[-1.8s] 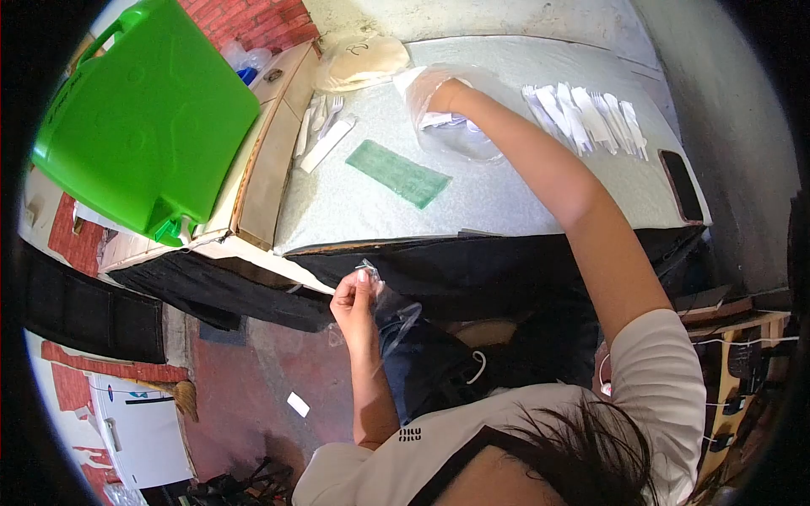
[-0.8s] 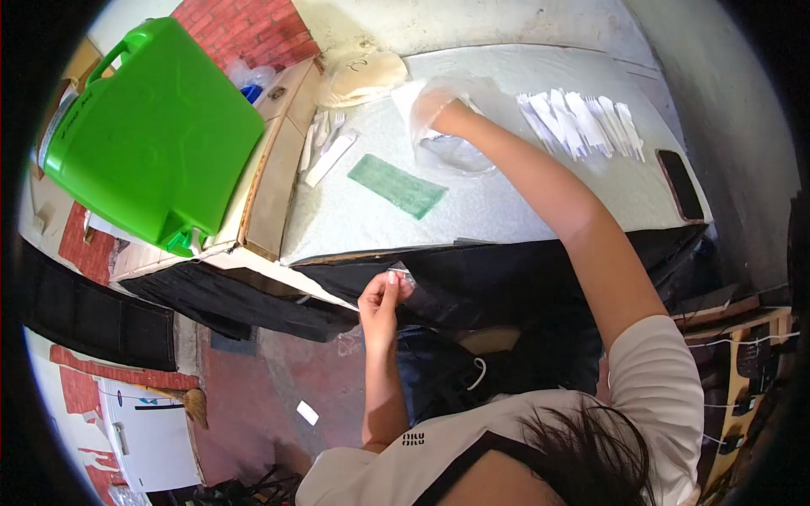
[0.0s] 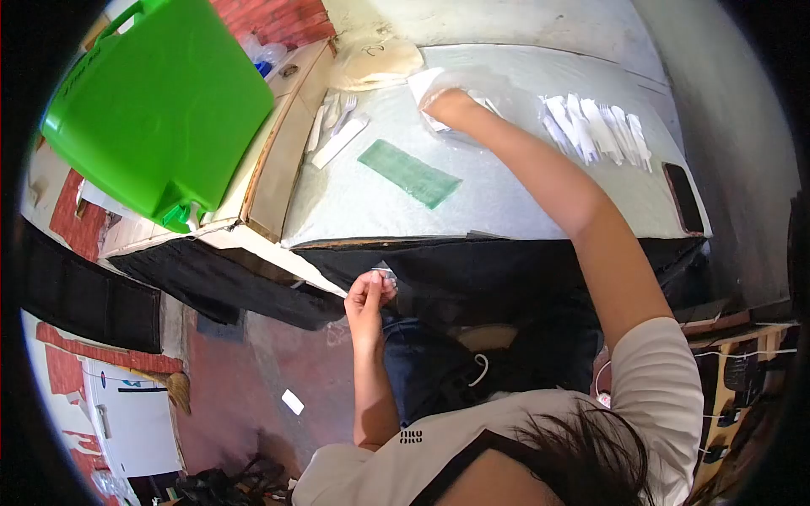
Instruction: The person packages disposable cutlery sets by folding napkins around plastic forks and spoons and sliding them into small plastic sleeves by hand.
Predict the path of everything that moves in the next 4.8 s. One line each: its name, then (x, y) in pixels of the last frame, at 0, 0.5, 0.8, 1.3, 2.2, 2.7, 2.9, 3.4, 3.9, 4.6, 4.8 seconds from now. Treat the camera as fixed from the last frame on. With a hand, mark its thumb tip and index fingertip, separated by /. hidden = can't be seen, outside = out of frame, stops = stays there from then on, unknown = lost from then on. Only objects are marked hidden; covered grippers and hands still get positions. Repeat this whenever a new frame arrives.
small clear plastic sleeve: (392, 288) (379, 281) (396, 277) (398, 306) (482, 302) (455, 304) (453, 293) hidden hidden hidden hidden
white paper napkin: hidden hidden hidden hidden (505, 215) (476, 241) (501, 246) (510, 229) (499, 217) (508, 224) (508, 228)
large clear plastic bag: (466, 106) (463, 113) (469, 110) (471, 104) (483, 123) stops
left hand: (375, 276)/(384, 275) (366, 275)/(374, 274) (389, 266)/(395, 262) (377, 279)/(384, 276) (472, 241)/(497, 250) (402, 229)/(464, 223) (450, 242)/(472, 237) (476, 240)/(471, 227) (486, 239)/(481, 230) (497, 245)/(491, 237) (499, 245)/(493, 236)
right hand: (442, 123)/(437, 114) (450, 90)/(452, 87) (445, 96)/(443, 92) (447, 100)/(443, 100) (540, 187)/(507, 182) (506, 198)/(499, 200) (502, 201)/(496, 197) (523, 217)/(514, 204) (525, 227)/(520, 212) stops

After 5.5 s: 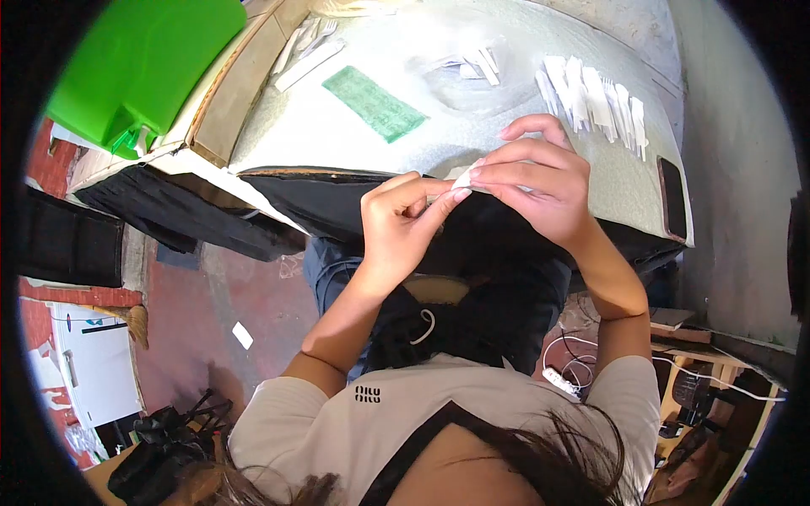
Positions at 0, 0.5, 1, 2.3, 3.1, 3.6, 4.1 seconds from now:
small clear plastic sleeve: hidden (440, 235) (424, 239) (340, 254) (361, 250) (358, 247) (365, 247)
white paper napkin: (466, 177) (466, 185) (432, 182) (357, 214) (383, 204) (363, 205) (374, 202)
large clear plastic bag: (468, 66) (468, 66) (468, 66) (450, 43) (464, 50) (455, 49) (461, 62)
left hand: (456, 196)/(451, 186) (460, 197)/(458, 193) (398, 175)/(403, 190) (314, 203)/(315, 220) (350, 197)/(349, 216) (337, 204)/(340, 219) (352, 203)/(350, 223)
right hand: (487, 186)/(483, 173) (483, 188)/(481, 179) (454, 201)/(454, 194) (457, 30)/(458, 24) (458, 42)/(452, 48) (445, 50)/(451, 48) (476, 45)/(478, 56)

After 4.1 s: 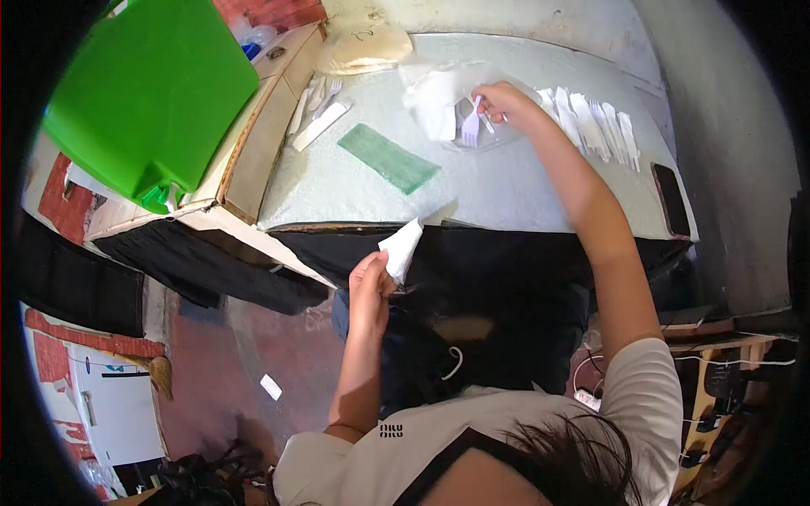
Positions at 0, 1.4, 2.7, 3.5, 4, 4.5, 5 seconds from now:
small clear plastic sleeve: (397, 291) (469, 244) (488, 261) (519, 294) (484, 268) (466, 273) (470, 285)
white paper napkin: (401, 249) (487, 194) (486, 178) (485, 185) (479, 183) (480, 191) (491, 194)
white plastic fork: (472, 121) (483, 217) (494, 220) (496, 227) (494, 226) (495, 230) (490, 232)
white plastic spoon: (487, 119) (543, 219) (510, 213) (512, 214) (502, 219) (500, 226) (495, 229)
left hand: (381, 252)/(381, 271) (434, 204)/(447, 195) (478, 208)/(473, 214) (480, 217)/(476, 217) (486, 217)/(485, 216) (483, 227)/(478, 226) (482, 226)/(466, 244)
right hand: (473, 93)/(476, 103) (520, 238)/(510, 235) (524, 233)/(518, 232) (524, 232)/(516, 236) (514, 242)/(499, 250) (513, 248)/(506, 254) (506, 255)/(497, 264)

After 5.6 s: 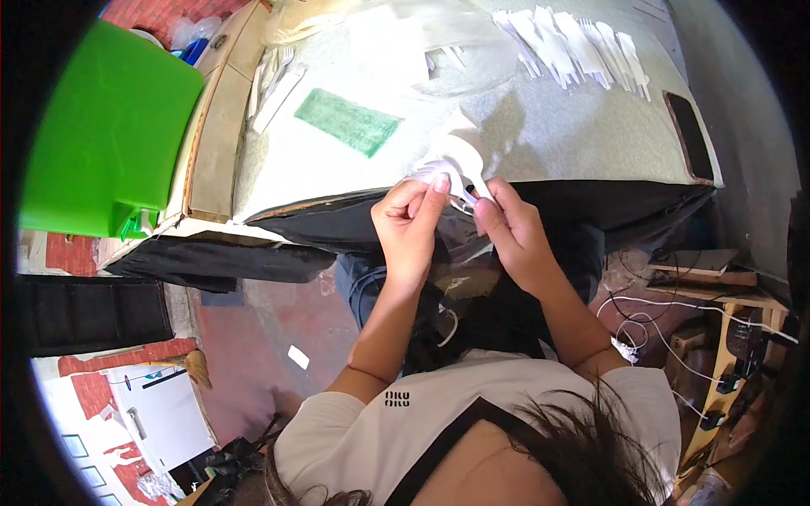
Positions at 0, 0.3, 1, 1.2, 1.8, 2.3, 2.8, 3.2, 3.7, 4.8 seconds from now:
small clear plastic sleeve: (458, 259) (455, 260) (459, 261) (461, 261) (448, 260) (415, 289) (355, 305) (372, 289) (376, 288) (418, 271)
white paper napkin: (445, 139) (424, 140) (422, 148) (419, 148) (436, 145) (425, 170) (429, 200) (431, 182) (437, 189) (426, 184)
white plastic fork: (453, 187) (451, 193) (454, 198) (457, 201) (451, 207) (424, 218) (407, 236) (411, 222) (416, 218) hidden
white plastic spoon: (473, 173) (477, 179) (464, 189) (464, 191) (449, 201) (421, 226) (403, 234) (409, 217) (412, 212) hidden
left hand: (443, 184)/(445, 184) (432, 178)/(432, 179) (439, 190)/(435, 189) (442, 193)/(436, 190) (440, 192)/(429, 202) (406, 215)/(405, 188) (391, 214)/(397, 202) (404, 204)/(392, 210) (406, 201)/(394, 209) (422, 194)/(410, 191)
right hand: (483, 205)/(478, 208) (496, 194)/(474, 191) (478, 203)/(456, 196) (480, 208)/(457, 204) (467, 216)/(454, 196) (498, 184)/(509, 123) (452, 233)/(453, 206) (450, 227)/(453, 199) (448, 232)/(453, 213) (434, 220)/(431, 202)

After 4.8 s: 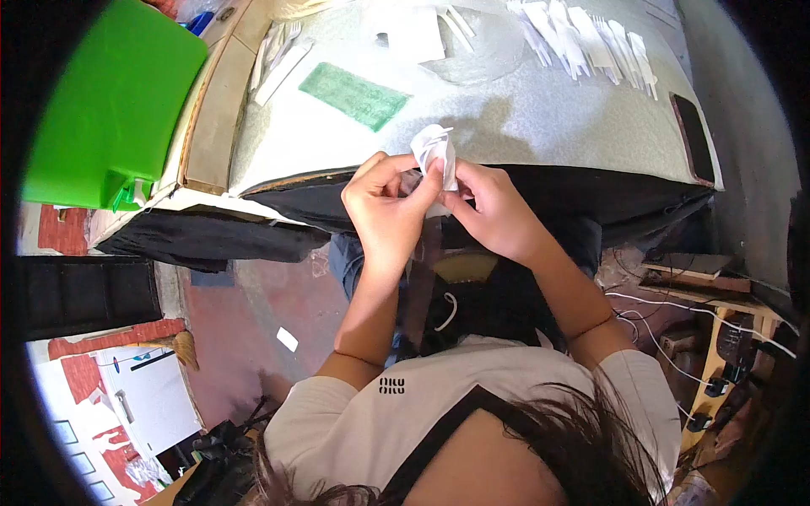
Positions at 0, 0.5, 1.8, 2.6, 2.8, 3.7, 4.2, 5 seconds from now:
small clear plastic sleeve: (424, 247) (413, 217) (461, 209) (451, 173) (450, 200) (483, 198) (498, 204) (493, 241)
white paper napkin: (437, 158) (541, 131) (558, 148) (486, 187) (480, 201) (598, 165) (625, 150) (585, 140)
white plastic fork: hidden (546, 123) (576, 136) hidden hidden (608, 153) (664, 138) (616, 128)
white plastic spoon: hidden (549, 125) (578, 139) hidden hidden (610, 156) (661, 142) (616, 132)
left hand: (432, 168)/(420, 164) (431, 174)/(412, 126) (468, 179)/(453, 138) (435, 148)/(426, 126) (437, 142)/(435, 118) (480, 173)/(477, 162) (486, 192)/(487, 178) (493, 205)/(485, 183)
right hand: (443, 195)/(440, 177) (531, 134)/(516, 126) (560, 143)/(550, 130) (478, 212)/(468, 193) (480, 227)/(465, 212) (596, 162)/(586, 143) (652, 148)/(644, 103) (554, 166)/(557, 120)

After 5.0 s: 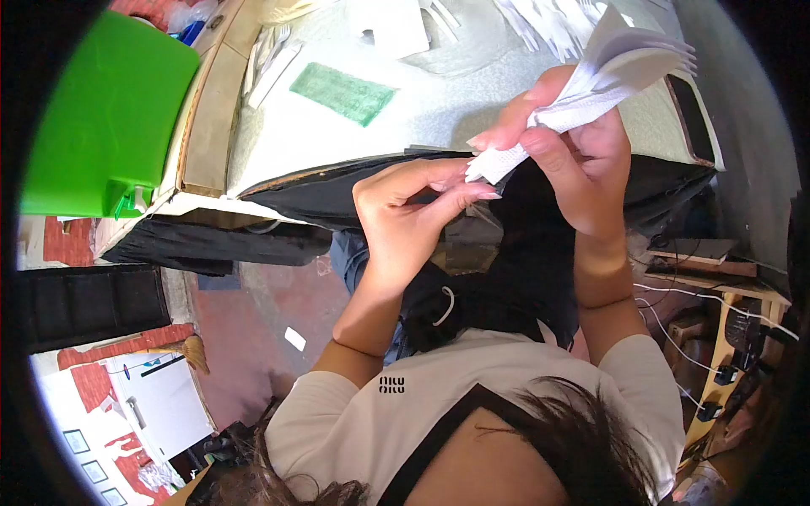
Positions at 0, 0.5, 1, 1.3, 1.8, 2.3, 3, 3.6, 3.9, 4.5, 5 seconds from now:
small clear plastic sleeve: (477, 225) (474, 233) (470, 207) (461, 199) (459, 198) (463, 197) (461, 188) (458, 179) (452, 180) (475, 207) (467, 217)
white paper napkin: (557, 111) (531, 110) (527, 110) (532, 108) (529, 115) (511, 111) (517, 124) (525, 146) (519, 137) (499, 130) (474, 144)
white plastic fork: (589, 95) (560, 90) (555, 93) (553, 94) (549, 102) (526, 99) (540, 116) (553, 151) (537, 133) (512, 120) (483, 140)
white plastic spoon: (589, 100) (557, 87) (555, 89) (552, 91) (546, 100) (525, 96) (540, 120) (551, 149) (535, 136) (507, 120) (479, 138)
left hand: (476, 189)/(465, 167) (474, 180)/(456, 151) (470, 177)/(446, 143) (458, 170)/(441, 141) (460, 151)/(456, 141) (474, 165)/(468, 129) (468, 167)/(461, 151) (462, 162)/(463, 137) (465, 167)/(463, 147) (487, 174)/(487, 157) (488, 168)/(455, 113)
right hand: (526, 140)/(525, 93) (506, 118)/(511, 90) (502, 110)/(516, 85) (490, 127)/(512, 89) (477, 149)/(491, 118) (475, 138)/(484, 119) (491, 154)/(491, 128) (494, 162)/(494, 147) (487, 170)/(482, 144) (518, 99)/(520, 80) (490, 128)/(494, 116)

